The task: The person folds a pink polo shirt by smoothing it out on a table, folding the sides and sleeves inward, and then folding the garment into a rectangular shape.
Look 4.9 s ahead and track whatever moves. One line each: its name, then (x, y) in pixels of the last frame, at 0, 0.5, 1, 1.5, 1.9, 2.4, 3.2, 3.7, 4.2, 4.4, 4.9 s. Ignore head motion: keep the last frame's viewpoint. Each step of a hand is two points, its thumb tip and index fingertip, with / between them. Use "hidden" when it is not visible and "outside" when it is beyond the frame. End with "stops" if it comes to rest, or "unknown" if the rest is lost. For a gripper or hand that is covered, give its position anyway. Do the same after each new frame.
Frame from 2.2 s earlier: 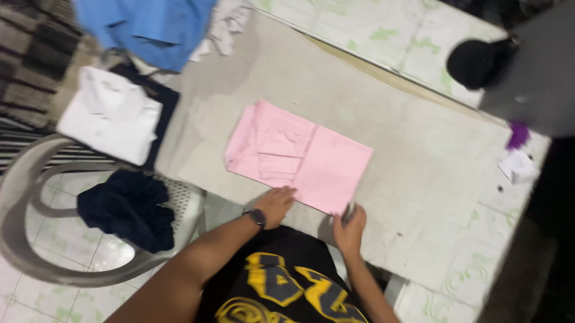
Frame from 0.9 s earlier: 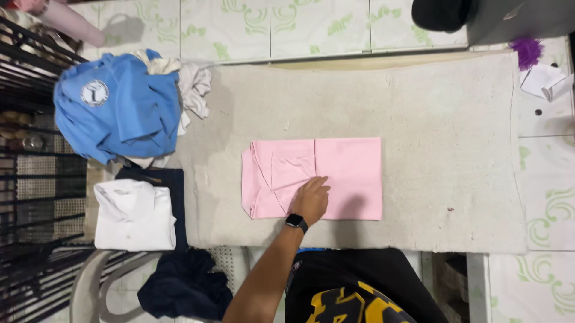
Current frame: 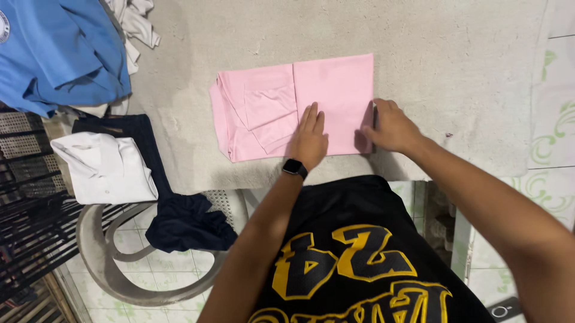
pink polo shirt: (295, 108) (293, 114) (312, 178) (266, 117) (256, 103) (230, 108) (255, 112) (256, 112) (243, 107) (251, 107) (264, 99)
left hand: (325, 134)/(320, 112) (332, 132)/(311, 107) (352, 164)/(332, 149) (317, 80)/(319, 88) (304, 56)/(321, 70) (258, 54)/(297, 55) (246, 75)/(244, 67) (243, 78)/(245, 61) (241, 113)/(231, 106) (255, 153)/(245, 143) (254, 143)/(243, 130)
right hand: (362, 131)/(375, 104) (352, 105)/(359, 103) (373, 162)/(380, 158) (332, 99)/(339, 90) (309, 96)/(315, 81) (264, 105)/(274, 95) (264, 160)/(258, 152) (264, 156)/(263, 152) (282, 154)/(276, 146) (310, 153)/(309, 141) (323, 133)/(323, 124)

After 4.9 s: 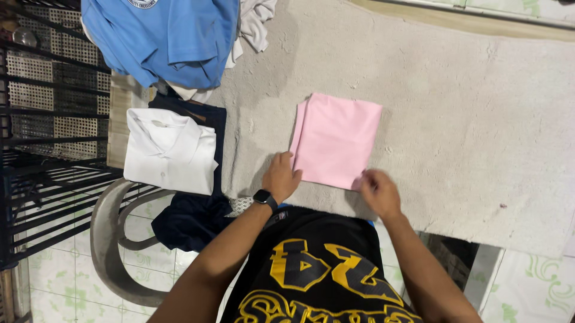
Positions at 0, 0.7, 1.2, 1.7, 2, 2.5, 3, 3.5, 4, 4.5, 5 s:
pink polo shirt: (335, 141) (332, 146) (327, 148) (325, 148) (328, 146) (333, 144) (333, 144) (333, 144) (333, 144) (325, 147) (378, 142)
left hand: (299, 170)/(292, 155) (330, 133)/(316, 107) (311, 108)/(311, 107) (305, 103)/(311, 102) (333, 179)/(329, 150) (324, 199)/(319, 163) (320, 182)/(307, 150) (320, 163)/(314, 139) (334, 145)/(329, 117) (314, 113)/(324, 100) (339, 108)/(342, 112)
right hand: (361, 181)/(363, 173) (339, 140)/(348, 113) (355, 114)/(359, 114) (359, 113)/(356, 111) (340, 147)/(342, 123) (333, 194)/(345, 167) (330, 141)/(344, 116) (326, 158)/(345, 129) (320, 184)/(344, 158) (337, 160)/(342, 155) (389, 185)/(395, 170)

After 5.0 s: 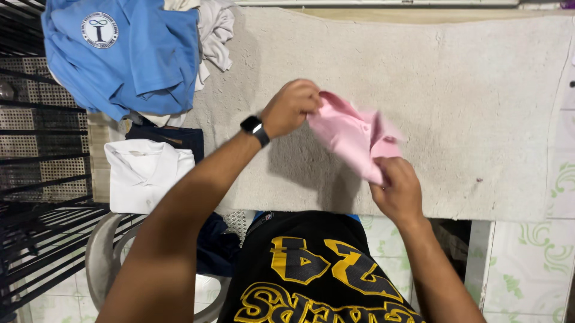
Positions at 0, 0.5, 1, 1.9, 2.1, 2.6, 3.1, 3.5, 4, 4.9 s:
pink polo shirt: (355, 136) (339, 146) (340, 143) (337, 145) (337, 145) (338, 144) stops
left hand: (314, 109)/(317, 113) (291, 151)/(293, 143) (301, 124)/(299, 114) (329, 146)/(330, 144) (332, 146)/(331, 142) (336, 145)/(334, 141) (336, 147)/(336, 137) (335, 144)/(337, 144) (336, 146)/(339, 145) (338, 148)/(338, 146)
right hand: (374, 177)/(377, 162) (353, 206)/(356, 198) (316, 179)/(312, 164) (334, 150)/(332, 155) (335, 150)/(333, 153) (335, 150)/(333, 152) (339, 149)/(339, 149) stops

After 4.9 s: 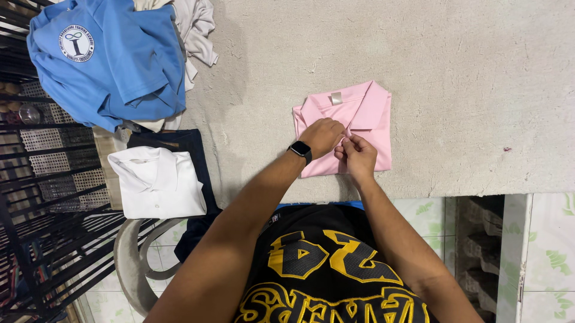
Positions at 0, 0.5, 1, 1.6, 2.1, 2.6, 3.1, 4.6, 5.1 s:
pink polo shirt: (344, 129) (346, 129) (345, 129) (345, 129) (343, 128) (333, 127) (325, 132) stops
left hand: (341, 137)/(341, 134) (341, 132)/(340, 131) (343, 128)/(340, 126) (336, 127)/(338, 123) (339, 127)/(339, 122) (305, 130)/(298, 112) (293, 114)/(293, 110) (337, 163)/(327, 135) (321, 171)/(306, 148)
right hand: (345, 140)/(343, 137) (343, 142)/(340, 134) (342, 143)/(341, 135) (341, 135)/(339, 139) (342, 136)/(341, 141) (345, 153)/(350, 143) (321, 187)/(301, 160) (348, 180)/(340, 150) (360, 137)/(364, 106)

